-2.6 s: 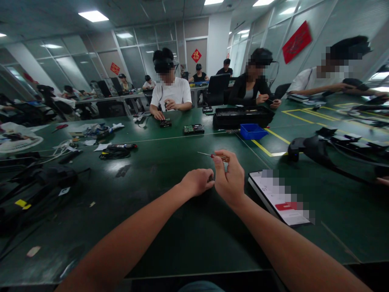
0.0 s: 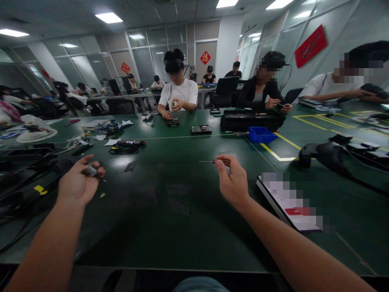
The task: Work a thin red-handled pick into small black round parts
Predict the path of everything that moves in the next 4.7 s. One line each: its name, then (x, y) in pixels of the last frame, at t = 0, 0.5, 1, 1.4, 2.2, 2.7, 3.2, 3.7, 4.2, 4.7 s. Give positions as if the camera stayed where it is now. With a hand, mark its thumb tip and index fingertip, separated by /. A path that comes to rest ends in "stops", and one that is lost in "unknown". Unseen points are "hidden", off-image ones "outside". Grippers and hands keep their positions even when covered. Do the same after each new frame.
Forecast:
thin red-handled pick: (210, 161) (210, 162) (208, 173) (208, 167) (205, 169) (206, 171) (207, 168) (215, 166) (213, 166) (208, 168)
black cylindrical part with silver rim: (91, 170) (187, 166) (190, 172) (192, 172) (192, 172) (193, 172) (192, 171) (197, 173) (196, 171) (194, 171)
left hand: (94, 167)/(92, 159) (188, 168)/(192, 159) (193, 177)/(197, 167) (195, 177)/(198, 167) (196, 177)/(198, 167) (197, 178)/(199, 167) (196, 177)/(199, 166) (200, 177)/(204, 167) (200, 176)/(202, 165) (197, 176)/(198, 165)
right hand: (218, 161)/(215, 158) (215, 161)/(213, 160) (215, 161)/(213, 167) (216, 161)/(213, 162) (209, 163)/(216, 174) (210, 164)/(210, 170) (215, 163)/(213, 161) (228, 155)/(223, 160) (222, 157)/(218, 161) (213, 165)/(210, 164)

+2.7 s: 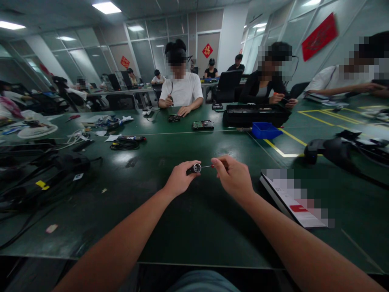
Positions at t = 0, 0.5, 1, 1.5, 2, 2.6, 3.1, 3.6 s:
thin red-handled pick: (209, 166) (210, 164) (218, 162) (216, 161) (211, 164) (218, 162) (220, 159) (220, 159)
black cylindrical part with silver rim: (195, 168) (194, 167) (199, 169) (198, 167) (196, 167) (199, 166) (198, 165) (206, 176)
left hand: (199, 174)/(202, 163) (198, 173)/(201, 162) (202, 173)/(206, 163) (202, 172)/(205, 161) (199, 172)/(200, 161) (202, 170)/(206, 160) (202, 170)/(203, 161) (211, 179)/(212, 176)
right hand: (213, 159)/(212, 166) (218, 158)/(216, 157) (232, 151)/(227, 156) (226, 152)/(221, 157) (216, 161)/(213, 159) (231, 150)/(226, 156) (233, 149)/(228, 153) (235, 153)/(228, 154)

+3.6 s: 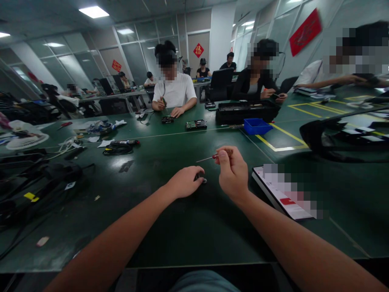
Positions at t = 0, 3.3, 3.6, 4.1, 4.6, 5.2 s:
thin red-handled pick: (210, 158) (205, 162) (206, 162) (211, 156) (209, 162) (202, 163)
black cylindrical part with silver rim: (199, 176) hidden (112, 168) (187, 163) (190, 169) (189, 169)
right hand: (223, 152)/(217, 153) (214, 155)/(210, 157) (215, 154)/(211, 156) (220, 151)/(216, 152) (218, 151)/(215, 155) (208, 157)/(207, 160)

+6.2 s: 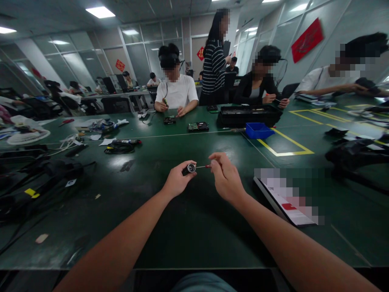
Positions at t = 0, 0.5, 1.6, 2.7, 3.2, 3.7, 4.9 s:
thin red-handled pick: (205, 166) (214, 163) (207, 166) (212, 163) (206, 165) (207, 165) (213, 166)
black cylindrical part with silver rim: (190, 169) (196, 172) (193, 171) (195, 169) (192, 170) (192, 169) (198, 171)
left hand: (195, 173)/(196, 164) (200, 176)/(205, 168) (199, 176)/(200, 166) (200, 175)/(201, 164) (198, 174)/(198, 163) (197, 174)/(198, 163) (201, 176)/(205, 167)
right hand: (213, 161)/(209, 160) (226, 151)/(221, 158) (214, 158)/(210, 163) (221, 153)/(217, 157) (210, 158)/(212, 165) (214, 158)/(211, 160) (219, 154)/(217, 159)

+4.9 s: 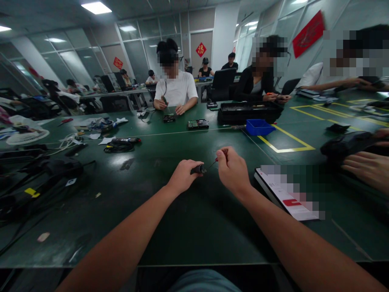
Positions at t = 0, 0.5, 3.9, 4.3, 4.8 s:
thin red-handled pick: (213, 163) (217, 153) (210, 158) (210, 159) (206, 158)
black cylindrical part with silver rim: (198, 169) (190, 158) (36, 197) (125, 161) (190, 168)
left hand: (201, 174)/(205, 164) (197, 159)/(196, 154) (48, 189)/(44, 186) (126, 161)/(129, 150) (193, 175)/(196, 161)
right hand: (219, 151)/(217, 156) (226, 147)/(222, 149) (217, 153)/(213, 155) (216, 153)/(213, 155) (208, 156)/(211, 164)

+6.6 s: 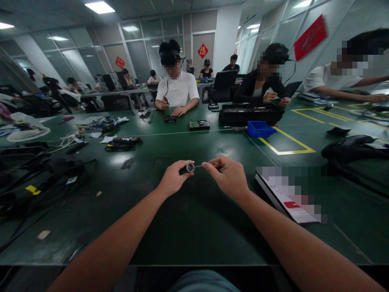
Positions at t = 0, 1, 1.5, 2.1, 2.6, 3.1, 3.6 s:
thin red-handled pick: (202, 165) (206, 162) (211, 163) (204, 165) (206, 166) (211, 163) (208, 164)
right hand: (203, 164)/(209, 169) (216, 154)/(212, 157) (220, 152)/(217, 157) (207, 159)/(212, 166) (213, 158)/(209, 163) (224, 150)/(220, 157) (215, 155)/(213, 159)

